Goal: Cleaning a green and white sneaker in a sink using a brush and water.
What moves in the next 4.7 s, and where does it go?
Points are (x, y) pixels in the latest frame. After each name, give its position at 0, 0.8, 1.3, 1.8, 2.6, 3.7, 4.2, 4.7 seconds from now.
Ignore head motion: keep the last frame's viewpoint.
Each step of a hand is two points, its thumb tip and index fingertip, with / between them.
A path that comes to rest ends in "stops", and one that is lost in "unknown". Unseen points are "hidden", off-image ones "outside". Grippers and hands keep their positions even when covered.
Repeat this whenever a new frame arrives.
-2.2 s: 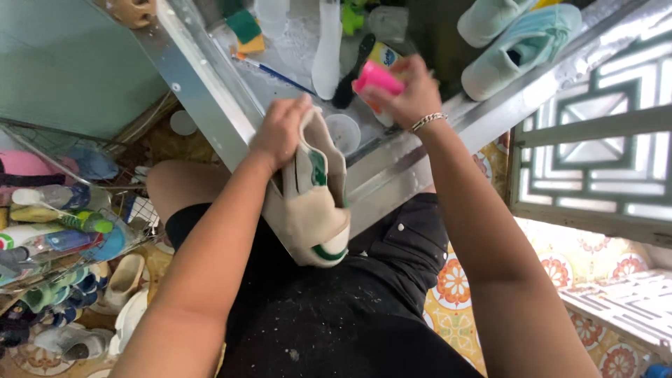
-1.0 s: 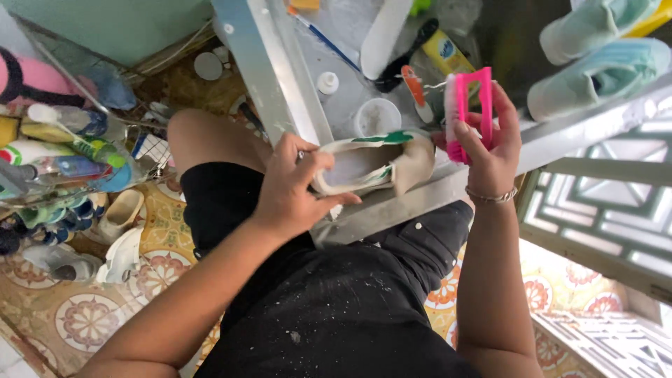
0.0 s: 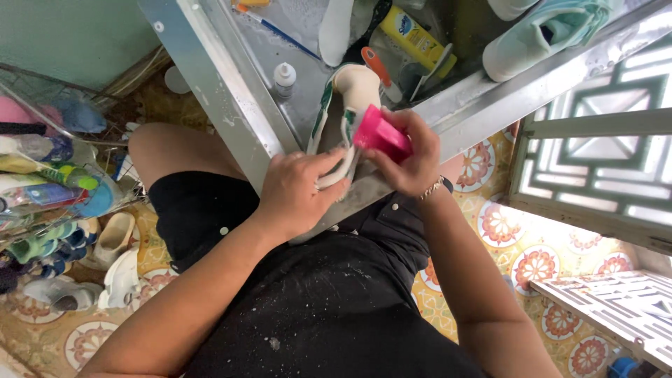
green and white sneaker: (342, 121) (339, 110) (342, 97) (336, 101) (321, 102) (324, 105) (293, 19) outside
pink scrub brush: (381, 134) (365, 131) (339, 169) (336, 178) (362, 157) (409, 97) (347, 40) (327, 17)
orange-handled brush: (379, 71) (379, 71) (379, 71) (379, 71) (379, 71) (379, 71) (379, 71) (379, 54)
left hand: (348, 184)/(347, 156) (340, 178)/(337, 161) (335, 176)/(326, 158) (332, 183)/(324, 166) (330, 172)/(341, 156) (331, 173)/(339, 154) (291, 80)/(282, 74) outside
right hand: (366, 150)/(387, 120) (350, 151)/(376, 116) (329, 195)/(345, 155) (324, 202)/(339, 162) (351, 173)/(367, 152) (396, 99)/(408, 96) (320, 79)/(329, 34) outside/(329, 13)

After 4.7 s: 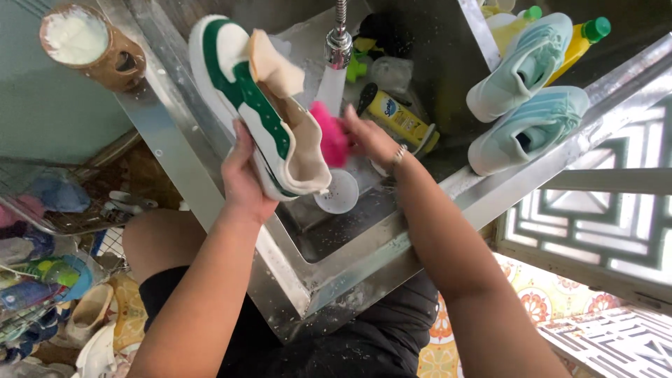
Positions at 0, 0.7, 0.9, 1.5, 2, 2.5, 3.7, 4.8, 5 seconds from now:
green and white sneaker: (258, 107) (295, 96) (308, 82) (290, 88) (370, 170) stops
pink scrub brush: (330, 134) hidden hidden hidden (322, 165) stops
orange-handled brush: (374, 152) (377, 139) (345, 190) (384, 173) (411, 203) (381, 223) (400, 209) (385, 242) (367, 235)
left hand: (235, 126)/(268, 110) (269, 113)/(297, 107) (299, 109)/(301, 95) (288, 106)/(278, 86) (360, 173)/(355, 168) (362, 171)/(369, 170) (362, 170)/(367, 170) (360, 181)/(358, 173) (360, 179)/(360, 169)
right hand: (348, 111)/(329, 124) (364, 144)/(373, 132) (346, 198)/(349, 185) (377, 186)/(384, 170) (401, 205)/(409, 199) (383, 243)/(378, 227) (406, 219)/(404, 208) (378, 250)/(387, 246) (381, 237)/(374, 248)

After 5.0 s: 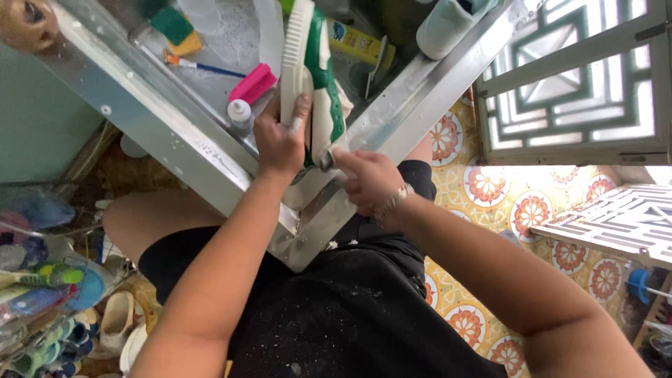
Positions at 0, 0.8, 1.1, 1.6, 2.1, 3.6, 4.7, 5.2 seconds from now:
green and white sneaker: (314, 84) (325, 93) (321, 92) (322, 91) (320, 94) (322, 94) (324, 97) (328, 101)
orange-handled brush: (334, 159) (339, 167) (342, 161) (333, 164) (332, 163) (350, 173) (334, 163) (347, 168)
left hand: (304, 98)/(305, 92) (316, 97)/(312, 84) (312, 94)/(312, 95) (310, 93)/(310, 90) (313, 97)/(314, 101) (308, 98)/(312, 109) (314, 104)/(318, 112) (314, 106)/(319, 106)
right hand: (344, 152)/(340, 165) (347, 164)/(357, 180) (343, 156)/(347, 165) (339, 162)/(340, 173) (342, 169)/(347, 172) (348, 179)/(356, 181) (336, 156)/(335, 169) (341, 166)/(346, 170)

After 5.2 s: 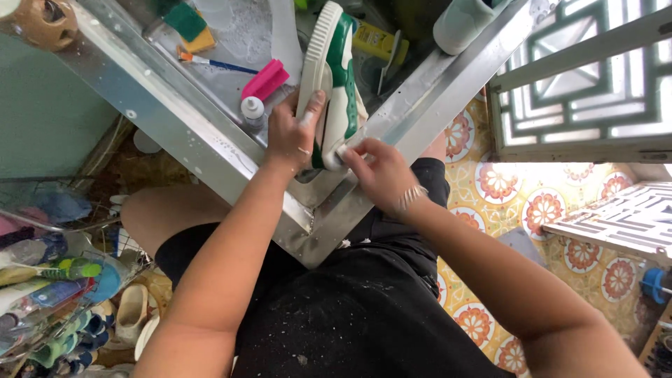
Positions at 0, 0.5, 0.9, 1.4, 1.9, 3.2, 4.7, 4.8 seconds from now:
green and white sneaker: (333, 86) (330, 89) (275, 53) (276, 2) (282, 9) outside stops
orange-handled brush: (352, 155) (360, 173) (365, 71) hidden hidden (331, 60) stops
left hand: (319, 91)/(324, 92) (318, 93)/(322, 93) (263, 66)/(274, 63) (263, 5)/(268, 23) (284, 0)/(274, 0) outside outside outside
right hand: (345, 154)/(351, 158) (356, 180)/(363, 173) (380, 82)/(369, 99) (314, 11)/(315, 19) outside outside outside outside

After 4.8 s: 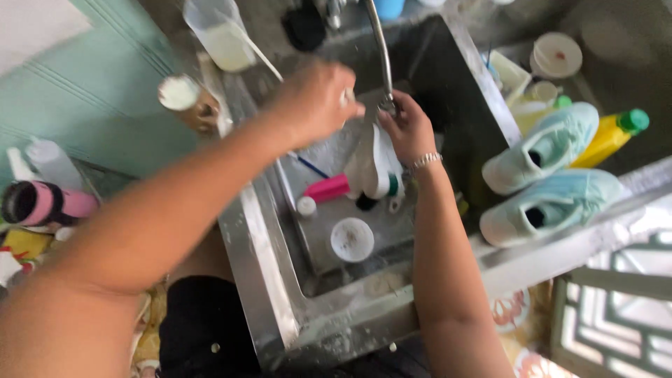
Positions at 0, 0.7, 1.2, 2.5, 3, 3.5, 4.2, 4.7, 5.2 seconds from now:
green and white sneaker: (374, 166) (374, 166) (374, 166) (388, 182) (387, 170) (405, 152) (402, 171) (419, 162) (405, 167)
flexible chrome faucet sprayer: (387, 106) (362, 119) (368, 128) (398, 121) (393, 121) (400, 121) (402, 130) (403, 125) (401, 125)
white shoelaces: (338, 98) (347, 173) hidden (336, 153) stops
left hand: (363, 114)/(342, 100) (350, 156)/(354, 159) (353, 126)/(372, 127) (425, 137)/(399, 134) (418, 135)/(402, 131) (410, 127)/(420, 112) (420, 151)/(414, 123) (429, 145)/(408, 135) (427, 143)/(399, 137)
right hand: (382, 120)/(388, 99) (360, 130)/(367, 103) (372, 131)/(372, 108) (393, 196)/(385, 187) (389, 180)/(386, 165) (408, 167)/(402, 156) (407, 173)/(397, 173) (433, 160)/(426, 154) (433, 155)/(410, 148)

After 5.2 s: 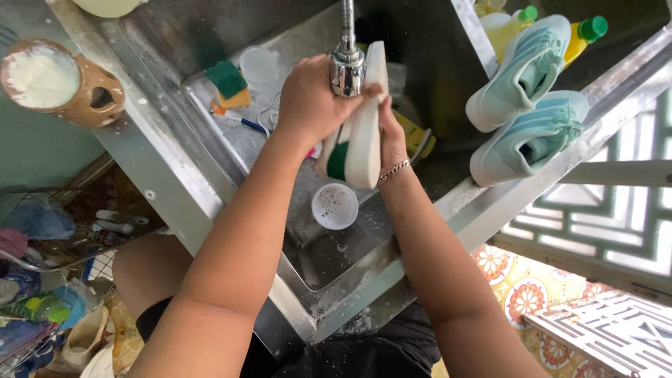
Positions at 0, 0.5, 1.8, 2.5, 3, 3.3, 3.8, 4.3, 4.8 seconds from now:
green and white sneaker: (359, 121) (340, 134) (330, 113) (330, 116) (340, 107) (346, 99) (366, 86) (413, 56) (368, 122)
flexible chrome faucet sprayer: (346, 70) (340, 65) (325, 74) stops
left hand: (383, 89)/(346, 86) (380, 89)/(333, 99) (311, 99)/(312, 87) (312, 106)/(302, 89) (309, 110)/(320, 86) (311, 99)/(314, 117) (339, 117)/(354, 103) (324, 111)/(331, 105) (325, 111)/(328, 108)
right hand: (387, 98)/(357, 92) (374, 95)/(337, 98) (334, 101)/(322, 100) (328, 117)/(329, 108) (339, 107)/(347, 101) (347, 101)/(353, 96) (368, 90)/(373, 84) (422, 58)/(446, 51) (381, 118)/(398, 106)

